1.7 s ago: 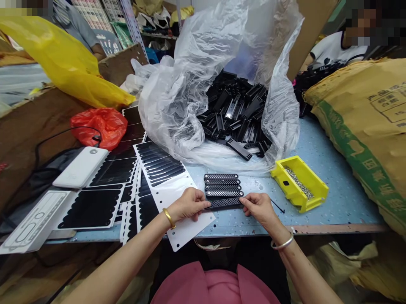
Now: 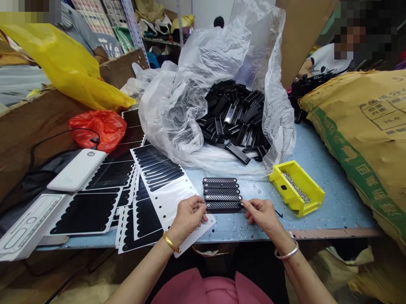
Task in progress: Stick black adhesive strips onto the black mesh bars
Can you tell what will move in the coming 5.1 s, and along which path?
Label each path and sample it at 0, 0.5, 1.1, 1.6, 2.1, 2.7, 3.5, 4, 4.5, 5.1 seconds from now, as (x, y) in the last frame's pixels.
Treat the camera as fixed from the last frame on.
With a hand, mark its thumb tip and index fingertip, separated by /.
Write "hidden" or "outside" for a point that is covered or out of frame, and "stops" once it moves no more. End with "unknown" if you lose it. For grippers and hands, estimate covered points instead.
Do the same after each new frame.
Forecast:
white backing sheet with black strips: (167, 190) (167, 190) (167, 190) (167, 190) (167, 190) (170, 207) (184, 247) (188, 240) (181, 229) (147, 215)
black adhesive strip: hidden hidden hidden hidden hidden hidden (177, 248) (176, 242) (175, 237) (214, 227)
left hand: (209, 205)/(207, 205) (209, 210)/(205, 205) (202, 177)/(203, 172) (202, 180)/(207, 177) (203, 182)/(208, 180) (174, 272)/(191, 244) (159, 260)/(160, 259) (168, 262)/(171, 256) (165, 247)/(171, 242) (108, 211)/(111, 204)
right hand: (242, 199)/(243, 209) (221, 184)/(221, 188) (312, 187)/(306, 186) (245, 179)/(239, 183) (238, 180)/(234, 182) (241, 230)/(244, 242) (211, 281)/(217, 281) (174, 253)/(173, 255) (171, 236)/(171, 248) (237, 217)/(234, 209)

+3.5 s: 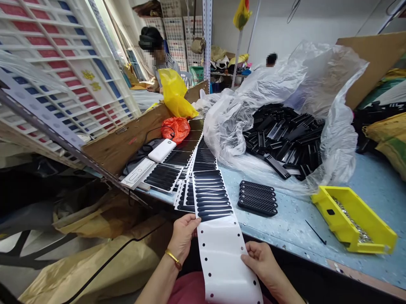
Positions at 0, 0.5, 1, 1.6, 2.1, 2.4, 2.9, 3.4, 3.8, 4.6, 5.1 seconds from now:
white backing sheet with black strips: (217, 225) (222, 218) (219, 207) (197, 189) (186, 155) (187, 177) (196, 184) stops
black adhesive strip: (216, 217) (216, 212) (217, 207) (252, 204) (267, 214) (274, 210) (285, 204) (263, 183) (264, 195) (262, 207) (259, 204)
left hand: (204, 217)/(202, 220) (213, 217)/(214, 217) (211, 209)/(214, 208) (182, 172)/(183, 170) (163, 134)/(165, 130) (173, 158)/(177, 158) (202, 163)/(200, 153) (255, 179)/(249, 183) (253, 189)/(248, 194) (240, 199)/(240, 199) (238, 200)/(240, 200)
right hand: (239, 253)/(243, 259) (215, 217)/(213, 219) (216, 203)/(214, 212) (276, 196)/(272, 194) (288, 224)/(285, 223) unknown

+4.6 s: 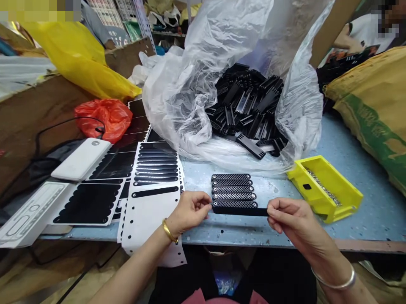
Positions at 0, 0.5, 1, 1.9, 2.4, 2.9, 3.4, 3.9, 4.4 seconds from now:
black adhesive strip: (240, 211) (236, 205) stops
left hand: (212, 208)/(213, 206) (210, 208)/(213, 206) (211, 208)/(214, 206) (216, 201)/(213, 208) stops
right hand: (267, 209)/(272, 217) (257, 203)/(262, 208) (256, 202)/(261, 207) stops

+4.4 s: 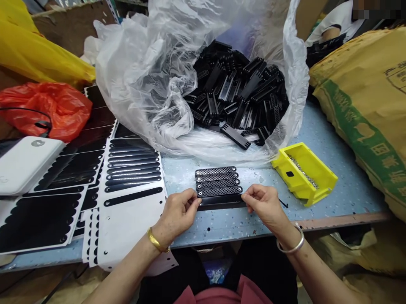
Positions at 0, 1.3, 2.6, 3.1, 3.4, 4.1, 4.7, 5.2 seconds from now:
white backing sheet with black strips: (134, 200) (134, 200) (134, 200) (134, 200) (134, 200) (134, 200) (145, 207) (153, 224)
left hand: (200, 199)/(196, 206) (201, 200)/(197, 207) (199, 198)/(196, 207) (236, 234)/(250, 208) (205, 220)/(227, 205) (203, 198)/(198, 213) (101, 192)/(99, 185) (96, 249)/(99, 236)
right hand: (241, 195)/(246, 200) (241, 195)/(248, 202) (245, 193)/(245, 203) (241, 197)/(241, 206) (241, 196)/(241, 206) (238, 195)/(243, 208) (183, 227)/(176, 225) (164, 250)/(147, 256)

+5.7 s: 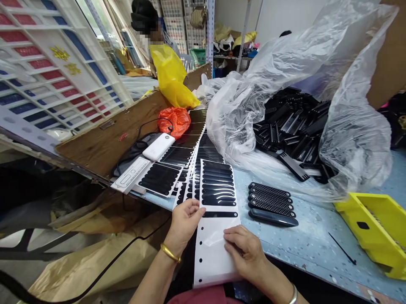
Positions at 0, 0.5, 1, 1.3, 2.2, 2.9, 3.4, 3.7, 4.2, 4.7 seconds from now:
white backing sheet with black strips: (218, 219) (221, 222) (228, 223) (210, 216) hidden (193, 165) stops
black adhesive strip: (273, 216) (273, 216) (273, 216) hidden hidden (273, 213) (272, 216) (271, 215) (272, 224) (272, 224)
black adhesive strip: (219, 203) (220, 207) (226, 208) (246, 196) (310, 218) (339, 206) (313, 202) (313, 193) (297, 198) (288, 193)
left hand: (209, 208)/(204, 207) (211, 209)/(213, 213) (216, 210)/(220, 214) (194, 193)/(194, 192) unknown
right hand: (230, 242)/(221, 240) (214, 208)/(210, 208) (216, 205)/(218, 207) (258, 197)/(255, 198) (332, 230)/(334, 215) (345, 220)/(343, 219) (316, 212)/(315, 212) (316, 205)/(316, 207) (304, 209)/(306, 210) (294, 205)/(296, 207)

